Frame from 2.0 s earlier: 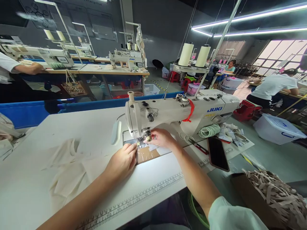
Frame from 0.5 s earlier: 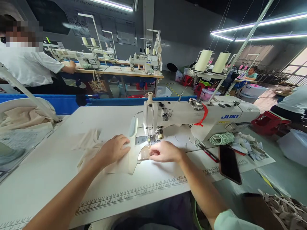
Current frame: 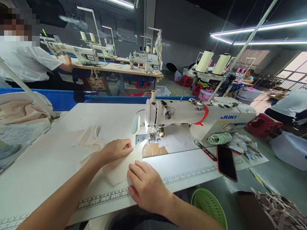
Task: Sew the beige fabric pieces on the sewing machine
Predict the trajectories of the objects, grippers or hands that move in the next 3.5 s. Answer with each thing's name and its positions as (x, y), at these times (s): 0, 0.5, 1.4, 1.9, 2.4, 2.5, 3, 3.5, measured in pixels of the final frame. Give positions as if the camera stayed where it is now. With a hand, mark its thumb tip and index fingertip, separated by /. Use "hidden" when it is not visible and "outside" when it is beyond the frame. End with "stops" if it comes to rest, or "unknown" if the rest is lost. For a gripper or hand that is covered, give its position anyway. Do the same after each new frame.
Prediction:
beige fabric piece: (118, 166) (119, 168) (116, 171) (111, 168) (114, 163) (116, 162) (101, 163) (98, 160)
left hand: (131, 149)/(126, 151) (130, 148)/(125, 151) (129, 149)/(128, 150) (130, 160)/(127, 160) (125, 149)/(122, 152) (122, 149)/(121, 149) (142, 155)/(146, 152) (144, 149)/(147, 146)
right hand: (127, 189)/(125, 175) (133, 184)/(128, 179) (134, 180)/(128, 178) (151, 150)/(148, 151) (150, 151)/(148, 149) (150, 151)/(148, 150) (152, 150)/(150, 150) (159, 143)/(156, 145)

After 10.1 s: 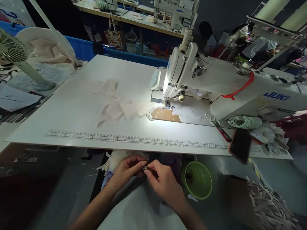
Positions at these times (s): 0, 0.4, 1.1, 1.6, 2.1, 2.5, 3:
metal bobbin case: (144, 167) (144, 164) (148, 163) (147, 165) (146, 166) (146, 174) (145, 175)
left hand: (148, 161)/(146, 166) (143, 167)/(149, 161) (145, 165)/(149, 157) (148, 166)/(151, 164) (148, 169)/(146, 166) (149, 174)/(150, 175) (146, 176)/(145, 175)
right hand: (146, 171)/(147, 173) (147, 169)/(147, 172) (152, 164)/(148, 168) (153, 162)/(149, 166) (152, 161)/(149, 166) (150, 161)/(148, 168) (164, 159)/(161, 164)

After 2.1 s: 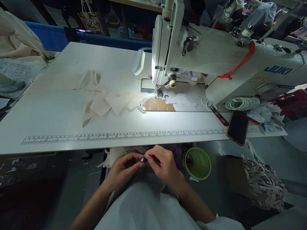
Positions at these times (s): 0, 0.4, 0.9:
metal bobbin case: (143, 160) (144, 168) (143, 169)
left hand: (145, 163)/(144, 160) (146, 168)/(148, 168) (144, 170)/(143, 168)
right hand: (147, 155)/(145, 160) (146, 155)/(145, 162) (160, 151)/(158, 156)

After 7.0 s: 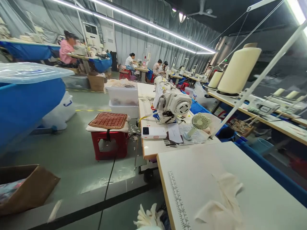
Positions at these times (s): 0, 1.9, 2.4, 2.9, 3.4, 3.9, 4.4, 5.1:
beige fabric piece: (218, 216) (218, 216) (218, 216) (218, 216) (215, 208) (209, 208) (209, 206) (210, 205)

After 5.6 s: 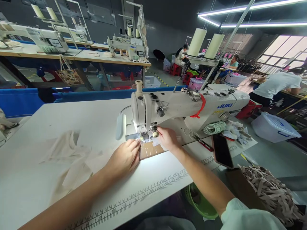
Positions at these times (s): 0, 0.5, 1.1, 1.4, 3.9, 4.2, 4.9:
beige fabric piece: (79, 174) (80, 174) (80, 173) (85, 164) hidden hidden hidden
left hand: (138, 151)/(144, 145) (139, 150)/(143, 146) (138, 148)/(141, 143) (125, 144)/(125, 140) (152, 195)/(159, 186) (162, 141)/(165, 137) (166, 135)/(166, 137)
right hand: (153, 130)/(156, 136) (151, 134)/(156, 140) (151, 133)/(156, 139) (155, 137)/(156, 142) (172, 137)/(170, 138) (170, 136)/(169, 135) (171, 136)/(171, 135)

